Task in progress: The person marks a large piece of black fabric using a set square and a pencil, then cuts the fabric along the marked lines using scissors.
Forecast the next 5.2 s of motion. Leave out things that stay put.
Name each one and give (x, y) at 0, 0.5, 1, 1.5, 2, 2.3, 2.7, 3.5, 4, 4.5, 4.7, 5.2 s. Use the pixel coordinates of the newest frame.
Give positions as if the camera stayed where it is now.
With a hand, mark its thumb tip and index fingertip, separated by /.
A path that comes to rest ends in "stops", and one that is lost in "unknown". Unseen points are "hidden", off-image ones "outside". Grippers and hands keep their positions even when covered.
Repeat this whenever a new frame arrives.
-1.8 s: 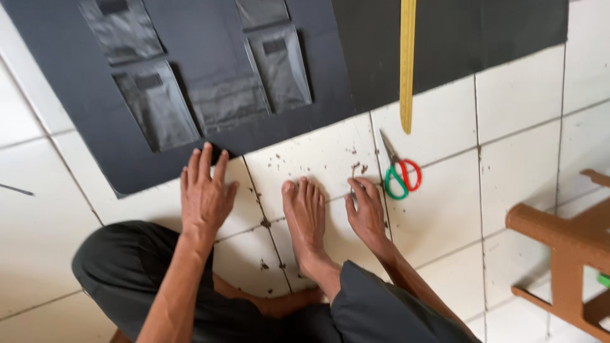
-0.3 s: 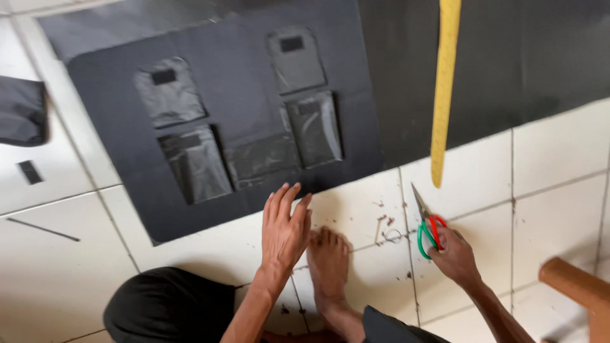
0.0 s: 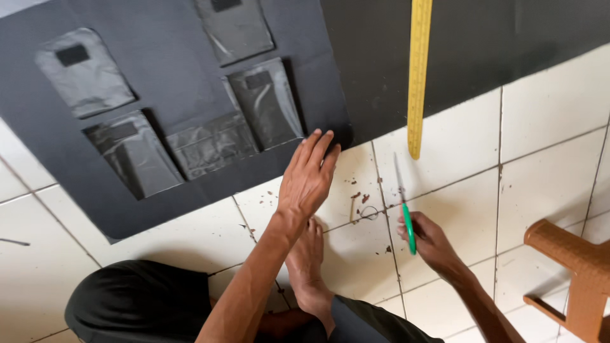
scissors with red and green handles: (404, 205) (370, 185) (362, 180) (364, 181) (367, 179) (367, 173) (367, 174) (368, 166) (367, 160) (365, 158) (365, 158) (382, 169)
left hand: (333, 166)/(338, 147) (341, 149)/(341, 133) (346, 145)/(346, 138) (346, 141)/(349, 140) (347, 142)/(350, 140) (348, 142)/(350, 140) (348, 142)/(350, 141) (347, 143)/(351, 142) (347, 143)/(350, 143) (328, 74)/(341, 62) (330, 74)/(342, 65) (191, 116)/(181, 97)
right hand: (398, 232)/(397, 221) (377, 198)/(356, 201) (365, 190)/(349, 197) (366, 192)/(352, 197) (368, 191)/(359, 197) (368, 186)/(358, 190) (368, 185)/(359, 190) (367, 181)/(361, 184) (365, 173)/(359, 177) (365, 169)/(360, 178) (364, 172)/(358, 177) (396, 180)/(372, 187)

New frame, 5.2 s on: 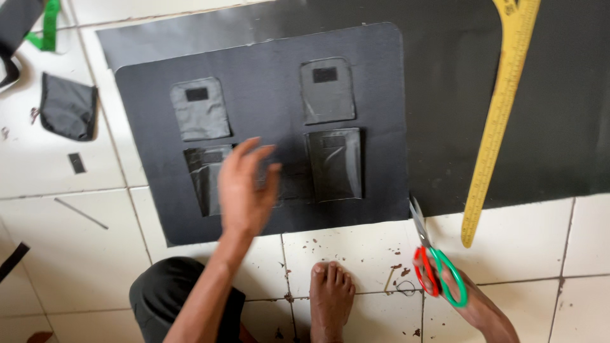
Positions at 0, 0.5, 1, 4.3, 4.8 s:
scissors with red and green handles: (428, 250) (478, 224) stops
dark fabric panel with pockets: (272, 133) (284, 135) (288, 136) hidden hidden
left hand: (273, 164)/(270, 149) (159, 204)/(142, 195) (154, 205)/(143, 195) unknown
right hand: (442, 266)/(413, 263) (459, 247)/(485, 233) (393, 184)/(417, 171) unknown

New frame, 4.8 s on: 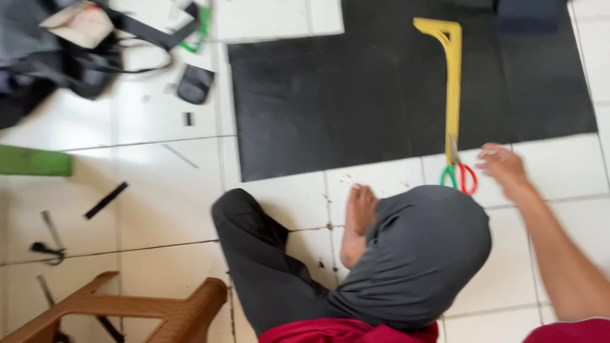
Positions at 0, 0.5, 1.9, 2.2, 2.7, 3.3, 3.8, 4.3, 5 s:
scissors with red and green handles: (456, 164) (456, 164) (426, 155) (418, 156) (418, 154) (418, 151) (418, 145) (417, 136) (413, 138)
large black fabric sheet: (400, 86) (400, 86) (406, 77) (406, 76) (406, 73) (404, 70) (400, 73) (398, 70) (398, 66)
right hand: (480, 146)/(486, 137) (421, 185)/(431, 177) (432, 154)/(419, 170) (420, 158)/(411, 169) (418, 154)/(409, 165) (417, 154)/(410, 162) (413, 148)/(417, 159) (412, 140)/(416, 152) (410, 144)/(416, 155)

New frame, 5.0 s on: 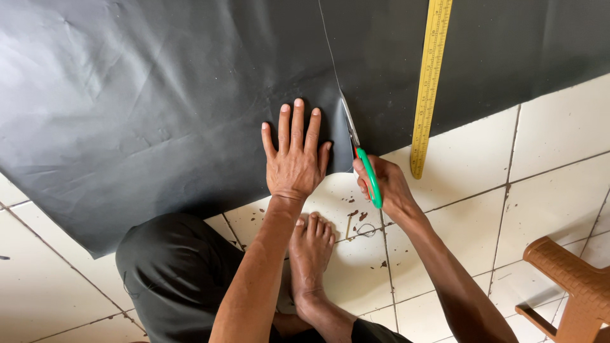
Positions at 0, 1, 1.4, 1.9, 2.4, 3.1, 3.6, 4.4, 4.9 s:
scissors with red and green handles: (358, 148) (354, 133) (351, 128) (353, 134) (355, 131) (351, 117) (348, 106) (344, 92) (340, 79)
large black fabric sheet: (286, 71) (285, 58) (274, 55) (281, 27) (283, 12) (288, 6) (287, 4) outside outside
left hand: (329, 142)/(319, 109) (330, 143)/(319, 110) (328, 145)/(318, 111) (284, 42)/outside (282, 30)/outside (280, 22)/outside (277, 19)/outside (277, 19)/outside (280, 24)/outside
right hand: (353, 161)/(363, 181) (348, 146)/(357, 166) (349, 142)/(356, 163) (348, 146)/(353, 164) (350, 146)/(353, 163) (346, 134)/(352, 149) (343, 122)/(354, 139) (338, 111)/(352, 125) (337, 102)/(348, 119)

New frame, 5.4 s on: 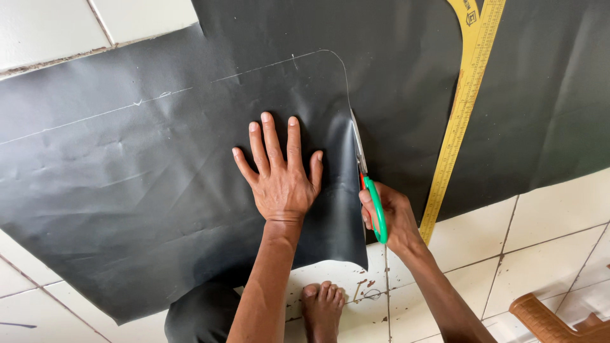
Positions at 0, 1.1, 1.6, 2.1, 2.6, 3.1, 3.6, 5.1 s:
scissors with red and green handles: (365, 174) (363, 150) (362, 145) (362, 141) (367, 136) (375, 130) (384, 121) (401, 99)
large black fabric sheet: (322, 124) (321, 122) (320, 122) (326, 118) (323, 112) (322, 112) (325, 109) (321, 105)
left hand: (319, 149)/(294, 116) (319, 149)/(295, 116) (318, 150)/(294, 117) (312, 118)/(291, 85) (311, 115)/(293, 80) (311, 115)/(293, 80) (311, 115)/(293, 80) (309, 115)/(291, 84)
right hand: (361, 191)/(367, 212) (356, 170)/(362, 198) (357, 163)/(361, 190) (356, 157)/(358, 184) (365, 147)/(361, 175) (381, 141)/(365, 154) (392, 131)/(376, 145) (404, 113)/(397, 129)

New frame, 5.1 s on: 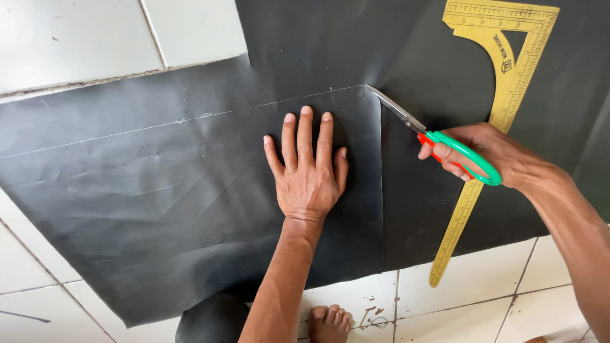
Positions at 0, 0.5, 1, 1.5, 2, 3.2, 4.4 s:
scissors with red and green handles: (429, 136) (429, 131) (435, 117) (438, 98) (435, 93) (433, 83) (419, 73)
large black fabric sheet: (353, 138) (352, 141) (352, 143) (345, 129) (345, 129) (314, 104) (300, 115)
left hand: (340, 146)/(325, 115) (339, 147)/(326, 117) (339, 148)/(326, 119) (333, 141)/(321, 113) (324, 136)/(315, 101) (360, 112)/(361, 116) (359, 115)/(359, 117)
right hand: (431, 150)/(422, 164) (440, 147)/(428, 157) (457, 130)/(441, 143) (452, 119)/(458, 124) (450, 105)/(450, 106) (444, 96)/(447, 102) (434, 83)/(434, 87)

